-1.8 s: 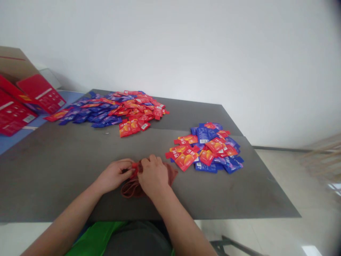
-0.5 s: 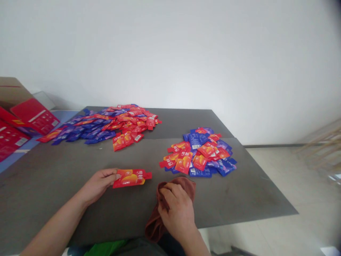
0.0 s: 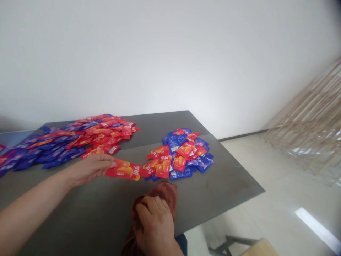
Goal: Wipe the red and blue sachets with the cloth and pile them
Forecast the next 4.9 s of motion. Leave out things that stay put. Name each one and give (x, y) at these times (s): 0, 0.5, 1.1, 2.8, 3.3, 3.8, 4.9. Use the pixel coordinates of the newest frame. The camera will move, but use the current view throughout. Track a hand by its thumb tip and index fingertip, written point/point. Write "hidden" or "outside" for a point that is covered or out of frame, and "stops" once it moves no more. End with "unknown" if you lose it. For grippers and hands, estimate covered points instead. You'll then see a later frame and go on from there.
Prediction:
brown cloth: (153, 210) (156, 201) (155, 205) hidden hidden (158, 197) (146, 217)
red sachet: (126, 170) (173, 145) (177, 147) stops
red sachet: hidden hidden hidden hidden hidden (95, 137) (117, 205)
left hand: (117, 165)/(119, 168) (164, 151)/(159, 152) (77, 169)/(81, 170) (113, 147)/(109, 146) (113, 144)/(109, 144) (104, 139)/(102, 139) (111, 203)/(107, 206)
right hand: (136, 214)/(137, 212) (134, 211)/(137, 211) (144, 217)/(138, 209) unknown

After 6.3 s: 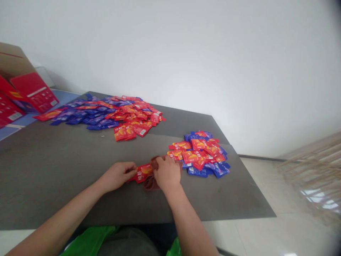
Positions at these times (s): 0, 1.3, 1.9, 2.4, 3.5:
brown cloth: (157, 178) (164, 173) (155, 176) (167, 190) (167, 190)
left hand: (136, 171)/(134, 177) (137, 170)/(134, 176) (137, 170)/(133, 176) (136, 172)/(133, 176) (142, 182)/(141, 173)
right hand: (155, 168)/(157, 165) (167, 163)/(168, 160) (156, 166)/(157, 163) (169, 185)/(171, 181) (168, 184)/(171, 180)

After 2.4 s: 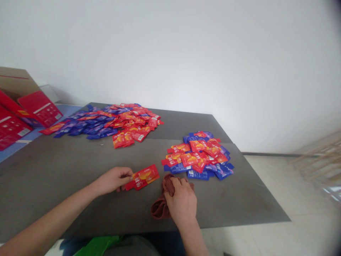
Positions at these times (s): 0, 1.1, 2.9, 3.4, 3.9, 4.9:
brown cloth: (167, 196) (167, 196) (159, 194) (160, 176) (160, 178) (165, 177)
red sachet: (143, 178) (148, 176) (148, 169) (144, 173) (145, 175) (146, 177)
left hand: (135, 178)/(133, 182) (141, 188)/(141, 178) (139, 174)/(135, 180) (138, 177)/(133, 186) stops
right hand: (169, 190)/(171, 185) (168, 189)/(171, 185) (160, 185)/(162, 178) (161, 163)/(164, 163) (160, 168)/(162, 165) (166, 166)/(168, 164)

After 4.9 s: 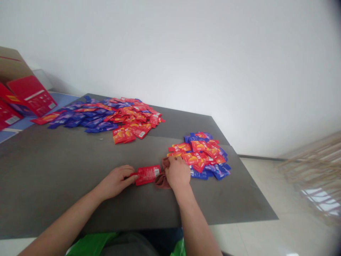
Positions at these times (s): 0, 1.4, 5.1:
brown cloth: (166, 176) (173, 191) (174, 191)
red sachet: (147, 175) (162, 153) (211, 179)
left hand: (140, 176)/(133, 185) (159, 144)/(157, 151) (117, 140)/(114, 142)
right hand: (167, 165)/(168, 163) (166, 192)/(169, 182) (170, 193)/(172, 182)

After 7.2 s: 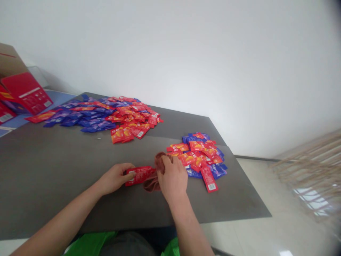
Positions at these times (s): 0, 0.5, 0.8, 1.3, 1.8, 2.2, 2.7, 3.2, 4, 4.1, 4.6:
brown cloth: (158, 174) (157, 178) (139, 183) (139, 182) (156, 180) (140, 185) (150, 179) (160, 183) (149, 178) (136, 187) (161, 185)
red sachet: (140, 176) (139, 177) (130, 181) (129, 179) (139, 177) (127, 180) (136, 177) (140, 179) (135, 177) (135, 177) (139, 178)
right hand: (158, 169)/(160, 162) (159, 170)/(159, 165) (138, 179)/(140, 174) (142, 177)/(145, 170) (160, 173)/(160, 169) (137, 182)/(140, 175) (151, 177)/(153, 169) (163, 174)/(164, 169) (150, 178)/(152, 170) (136, 183)/(139, 175) (163, 180)/(165, 176)

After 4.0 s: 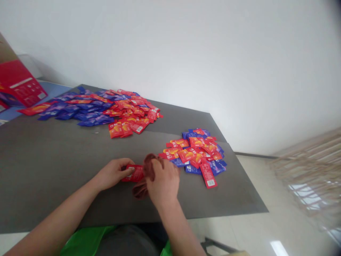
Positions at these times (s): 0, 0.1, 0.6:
brown cloth: (148, 175) (135, 184) (160, 181)
right hand: (149, 175)/(151, 167) (135, 179)/(138, 171) (163, 177)/(165, 173)

